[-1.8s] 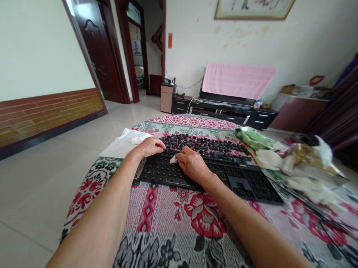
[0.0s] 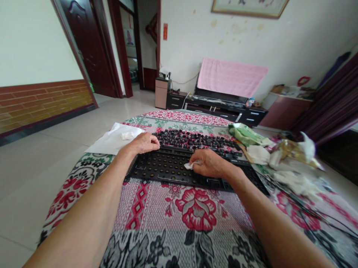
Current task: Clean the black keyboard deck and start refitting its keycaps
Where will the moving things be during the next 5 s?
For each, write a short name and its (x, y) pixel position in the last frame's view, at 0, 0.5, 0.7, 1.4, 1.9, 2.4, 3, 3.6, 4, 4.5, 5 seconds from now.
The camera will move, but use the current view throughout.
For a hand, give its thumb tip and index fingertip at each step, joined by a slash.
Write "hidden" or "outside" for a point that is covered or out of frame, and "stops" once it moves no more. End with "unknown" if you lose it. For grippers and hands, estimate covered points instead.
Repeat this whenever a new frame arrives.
small white cleaning wipe: (189, 165) (191, 165) (193, 167) (192, 171) (191, 163) (188, 152) (190, 145) (188, 148) (190, 154) (190, 166) (186, 165)
left hand: (158, 147)/(158, 148) (171, 153)/(172, 152) (174, 154)/(174, 152) (173, 154)/(174, 152) (176, 151)/(177, 151) (186, 149)/(185, 150) (190, 141)/(189, 140) (192, 146)/(192, 145) (185, 156)/(186, 152) (184, 163)/(187, 164) (180, 163)/(184, 167)
right hand: (197, 165)/(191, 166) (198, 164)/(192, 165) (200, 166)/(194, 167) (201, 172)/(194, 173) (197, 162)/(193, 164) (191, 150)/(187, 153) (192, 143)/(192, 146) (190, 150)/(190, 151) (201, 157)/(196, 152) (201, 166)/(195, 159) (201, 165)/(194, 160)

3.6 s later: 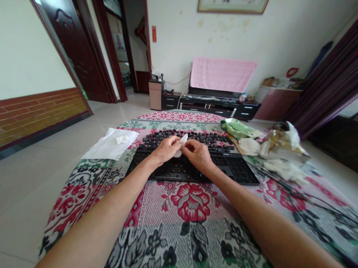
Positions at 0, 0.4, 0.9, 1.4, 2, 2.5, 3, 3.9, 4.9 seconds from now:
small white cleaning wipe: (181, 146) (182, 152) (184, 163) (180, 163) (180, 159) (178, 158) (177, 153) (174, 157) (164, 154)
left hand: (183, 144)/(184, 143) (178, 154)/(179, 150) (178, 161)/(181, 161) (174, 161)/(179, 164) (174, 156)/(179, 158) (171, 155)/(176, 156) (171, 152)/(175, 151) (167, 155)/(171, 155) (159, 152)/(160, 154)
right hand: (182, 148)/(183, 149) (193, 153)/(189, 149) (194, 162)/(188, 156) stops

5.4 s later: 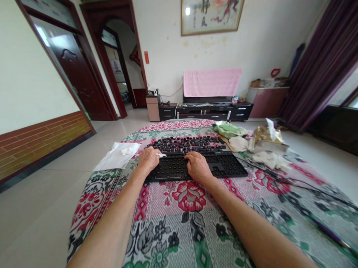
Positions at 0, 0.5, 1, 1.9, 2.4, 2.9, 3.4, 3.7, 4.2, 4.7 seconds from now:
small white cleaning wipe: (162, 155) (166, 156) (159, 155) (145, 153) (144, 153) (145, 154) (155, 158) (145, 159) (144, 156) (151, 159)
left hand: (158, 155)/(161, 155) (161, 155)/(165, 156) (153, 155)/(156, 152) (141, 153)/(140, 152) (142, 154)/(141, 153) (142, 156)/(142, 154) (151, 157)/(152, 156) (142, 160)/(143, 158) (140, 158)/(142, 156) (150, 161)/(153, 160)

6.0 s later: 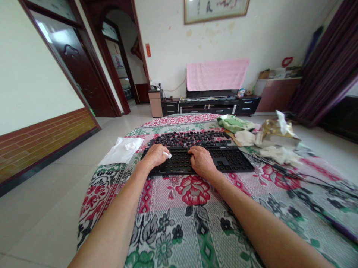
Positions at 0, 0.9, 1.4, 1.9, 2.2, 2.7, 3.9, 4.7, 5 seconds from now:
small white cleaning wipe: (168, 155) (170, 159) (172, 159) (173, 162) (174, 160) (177, 163) (179, 167) (180, 170) (177, 169)
left hand: (165, 156)/(169, 155) (167, 161)/(170, 160) (167, 162)/(171, 161) (167, 164)/(173, 164) (169, 163)/(173, 162) (171, 165)/(176, 164) (177, 169)/(181, 170) (176, 171)/(180, 173) (172, 171)/(175, 171)

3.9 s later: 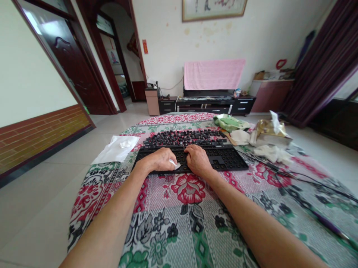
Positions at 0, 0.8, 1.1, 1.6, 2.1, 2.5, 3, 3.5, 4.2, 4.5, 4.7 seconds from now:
small white cleaning wipe: (176, 165) (176, 168) (174, 167) (166, 167) (158, 167) (169, 151) (175, 148) (176, 149) (174, 151) (152, 164) (147, 166)
left hand: (173, 167)/(177, 168) (173, 170)/(176, 171) (169, 169)/(172, 170) (162, 169)/(166, 169) (154, 167)/(158, 168) (168, 152)/(167, 151) (178, 147)/(177, 148) (175, 146)/(179, 145) (155, 149)/(157, 147) stops
right hand: (189, 155)/(185, 152) (189, 155)/(184, 152) (189, 155)/(184, 152) (189, 155)/(184, 152) (189, 155)/(184, 153) (189, 154)/(183, 150) (178, 150)/(176, 148) (179, 149)/(179, 148) (177, 154)/(177, 154) (160, 163)/(155, 165) (153, 165)/(151, 169)

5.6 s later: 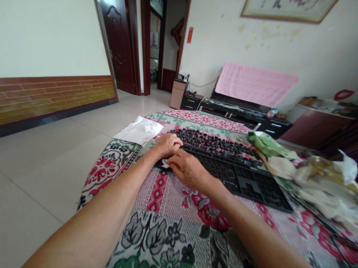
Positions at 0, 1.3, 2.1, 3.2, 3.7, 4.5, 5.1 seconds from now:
small white cleaning wipe: (165, 162) (177, 160) (174, 158) (182, 151) (179, 153) (176, 143) (178, 145)
left hand: (178, 145)/(182, 147) (178, 144)/(181, 146) (177, 142)/(182, 144) (174, 140)/(181, 139) (172, 139)/(180, 139) (172, 137)/(179, 135) (175, 138)/(179, 136)
right hand: (173, 163)/(168, 166) (187, 161)/(182, 164) (182, 161)/(177, 163) (192, 155)/(184, 154) (186, 155)/(180, 155) (184, 147)/(178, 146) (185, 148)/(181, 147)

